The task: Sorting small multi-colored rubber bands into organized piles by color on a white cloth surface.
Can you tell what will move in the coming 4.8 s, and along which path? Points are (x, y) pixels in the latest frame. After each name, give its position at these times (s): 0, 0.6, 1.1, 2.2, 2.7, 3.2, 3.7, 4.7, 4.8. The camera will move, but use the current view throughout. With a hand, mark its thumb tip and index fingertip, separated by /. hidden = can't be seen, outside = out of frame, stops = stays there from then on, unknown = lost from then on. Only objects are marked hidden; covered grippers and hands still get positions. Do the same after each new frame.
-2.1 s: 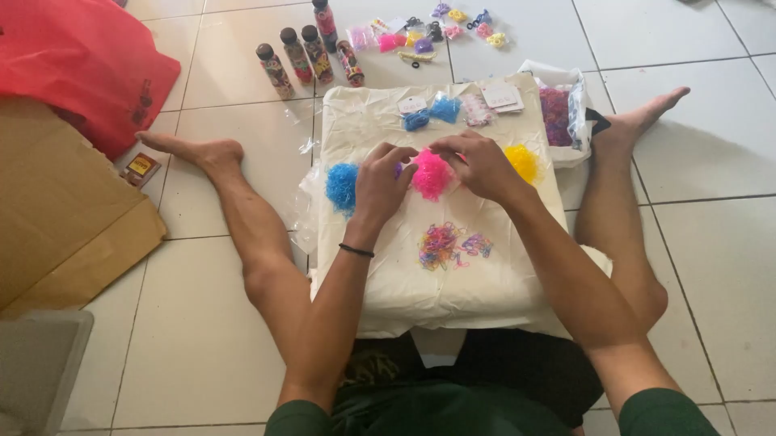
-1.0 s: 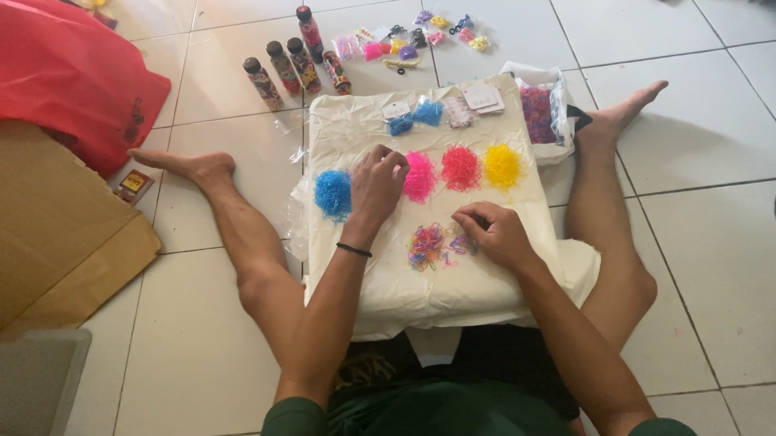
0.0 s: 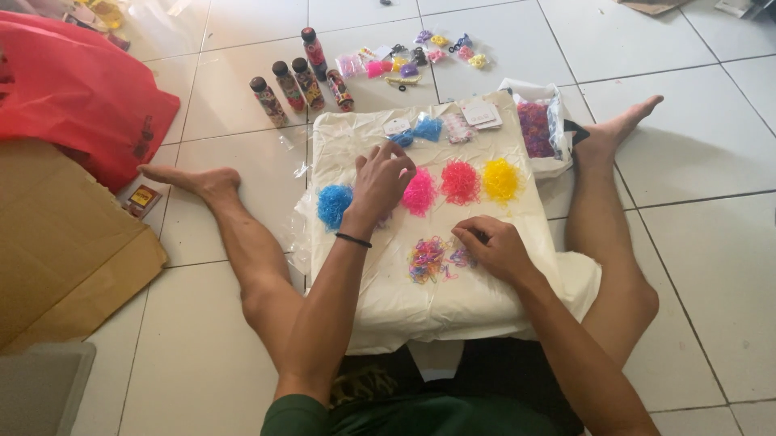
pile of mixed-color rubber bands: (433, 259) (433, 259) (433, 259) (458, 270) (455, 266) (444, 261) (434, 256) (429, 253) (428, 252)
left hand: (413, 173)/(412, 175) (416, 186)/(408, 183) (419, 178)/(413, 173) (476, 279)/(465, 245) (463, 273)/(457, 238) (454, 266)/(455, 257) (416, 255)/(418, 233) (414, 242)/(417, 231) (416, 244)/(415, 232)
right hand: (457, 232)/(455, 228) (464, 226)/(474, 190) (467, 224)/(488, 180) (471, 228)/(470, 244) (469, 230)/(469, 244) (474, 227)/(472, 243) (447, 259)/(448, 226) (448, 252)/(449, 235) (437, 257)/(435, 236)

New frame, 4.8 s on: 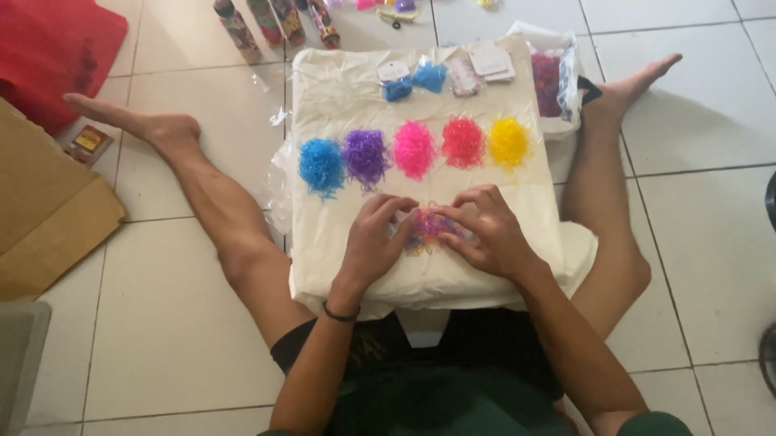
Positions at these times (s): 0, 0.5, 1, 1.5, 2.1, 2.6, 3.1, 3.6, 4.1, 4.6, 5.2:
left hand: (417, 218)/(417, 205) (415, 215)/(420, 204) (422, 231)/(423, 225) (426, 224)/(423, 218) (410, 213)/(409, 203) (412, 214)/(408, 214) (405, 220)/(403, 216) (405, 217)/(404, 215) (413, 227)/(415, 223) stops
right hand: (439, 234)/(437, 210) (448, 228)/(449, 216) (455, 230)/(458, 217) (454, 224)/(458, 216) (456, 221)/(457, 216) (443, 220)/(440, 211) (423, 236)/(418, 225) (421, 231)/(419, 222) (427, 232)/(427, 222) stops

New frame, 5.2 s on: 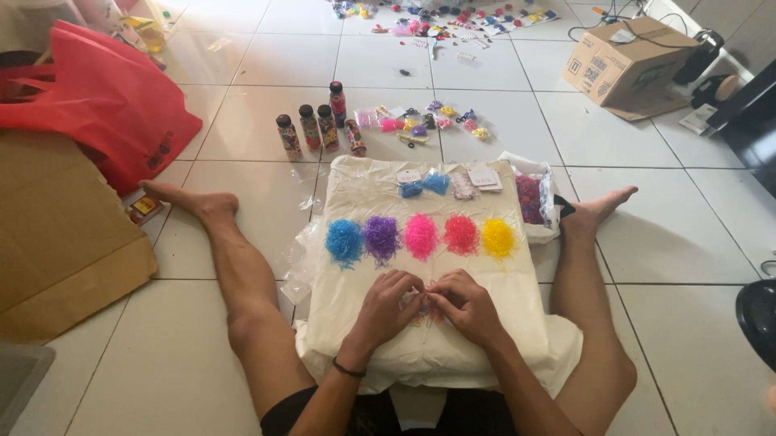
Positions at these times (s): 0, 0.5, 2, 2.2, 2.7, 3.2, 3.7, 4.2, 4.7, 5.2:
pile of mixed-color rubber bands: (427, 309) (431, 308) (434, 290) (435, 299) (433, 303) (436, 301) stops
left hand: (424, 294)/(423, 292) (426, 295)/(428, 291) (422, 275)/(420, 273) (425, 288)/(423, 286) (436, 312)/(435, 283) (434, 304)/(434, 279) (435, 297)/(436, 276) (433, 292)/(433, 274) (434, 296)/(433, 278) (428, 287)/(431, 274)
right hand: (431, 299)/(428, 292) (433, 297)/(428, 293) (448, 274)/(449, 269) (445, 289)/(445, 280) (448, 294)/(444, 285) (445, 294)/(442, 285) (445, 289)/(443, 281) (451, 283)/(447, 278) (445, 290)/(445, 269) (446, 291)/(447, 277)

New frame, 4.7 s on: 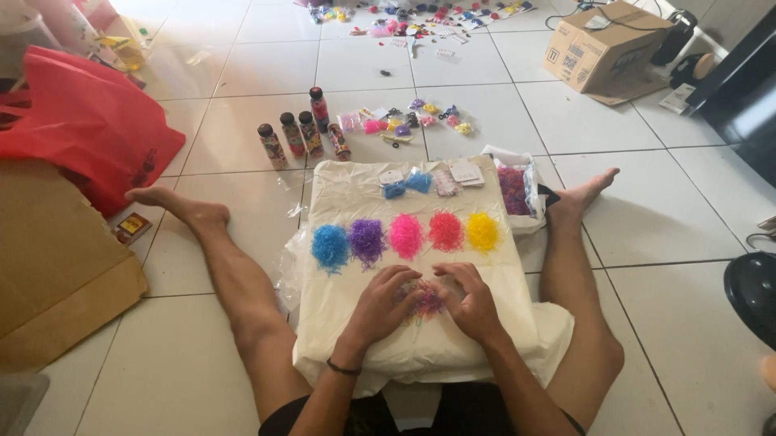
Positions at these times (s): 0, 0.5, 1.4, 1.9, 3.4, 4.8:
pile of mixed-color rubber bands: (428, 300) (428, 297) (407, 299) (395, 292) (410, 298) (422, 297)
small red rubber band: hidden hidden hidden hidden (409, 278) (463, 252)
left hand: (422, 295)/(420, 277) (415, 286)/(417, 274) (383, 266)/(397, 257) (372, 261)/(381, 253) (403, 276)/(400, 269) (400, 283)/(401, 282)
right hand: (433, 288)/(433, 267) (434, 290)/(434, 275) (423, 291)/(411, 276) (389, 304)/(394, 287) (417, 284)/(414, 279) (489, 243)/(478, 239)

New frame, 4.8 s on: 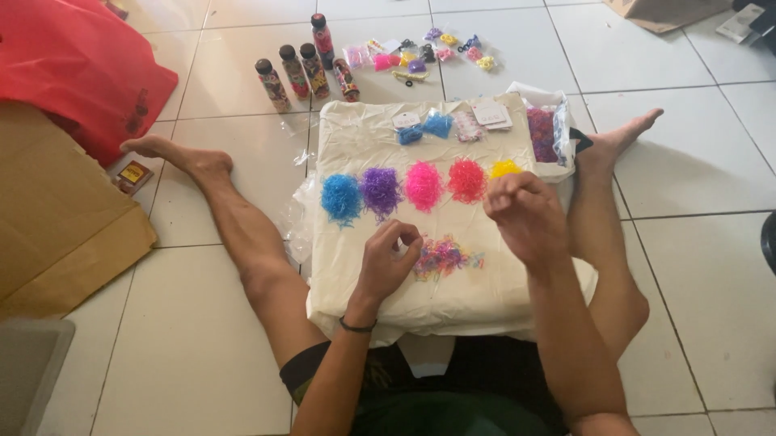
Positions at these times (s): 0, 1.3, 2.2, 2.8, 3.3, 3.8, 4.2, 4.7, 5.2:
small red rubber band: (490, 206) (461, 159) hidden hidden hidden hidden hidden hidden hidden
right hand: (520, 195)/(508, 191) (468, 167)/(463, 160) (450, 248)/(446, 227) (433, 259)/(434, 234) (432, 258)/(434, 234) (437, 255)/(439, 237) (439, 251)/(440, 234) (447, 246)/(443, 235) (453, 245)/(446, 234)

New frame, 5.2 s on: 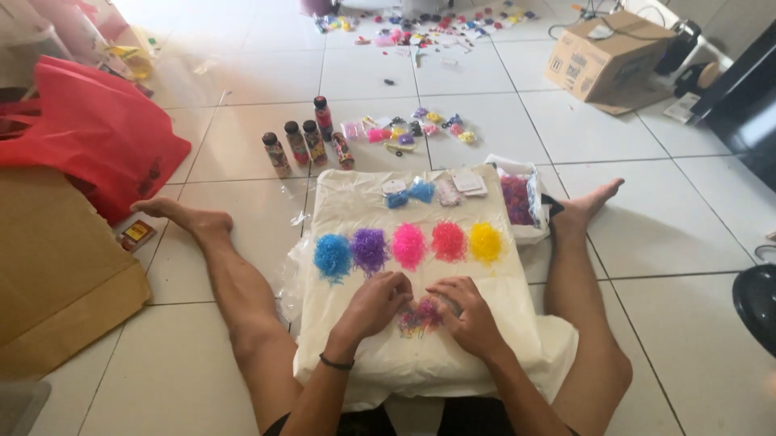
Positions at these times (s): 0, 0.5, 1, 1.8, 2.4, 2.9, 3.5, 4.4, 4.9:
left hand: (409, 300)/(407, 296) (424, 304)/(422, 294) (420, 298)/(422, 284) (422, 293)/(421, 281) (404, 282)/(400, 292) (414, 289)/(412, 284) (403, 290)/(403, 285) (407, 301)/(407, 300) (401, 309)/(398, 311)
right hand: (434, 303)/(427, 293) (426, 306)/(424, 300) (425, 302)/(429, 298) (427, 297)/(429, 293) (430, 296)/(432, 293) (433, 300)/(435, 297) (436, 298)/(436, 294) (415, 305)/(412, 289) (414, 315)/(411, 297)

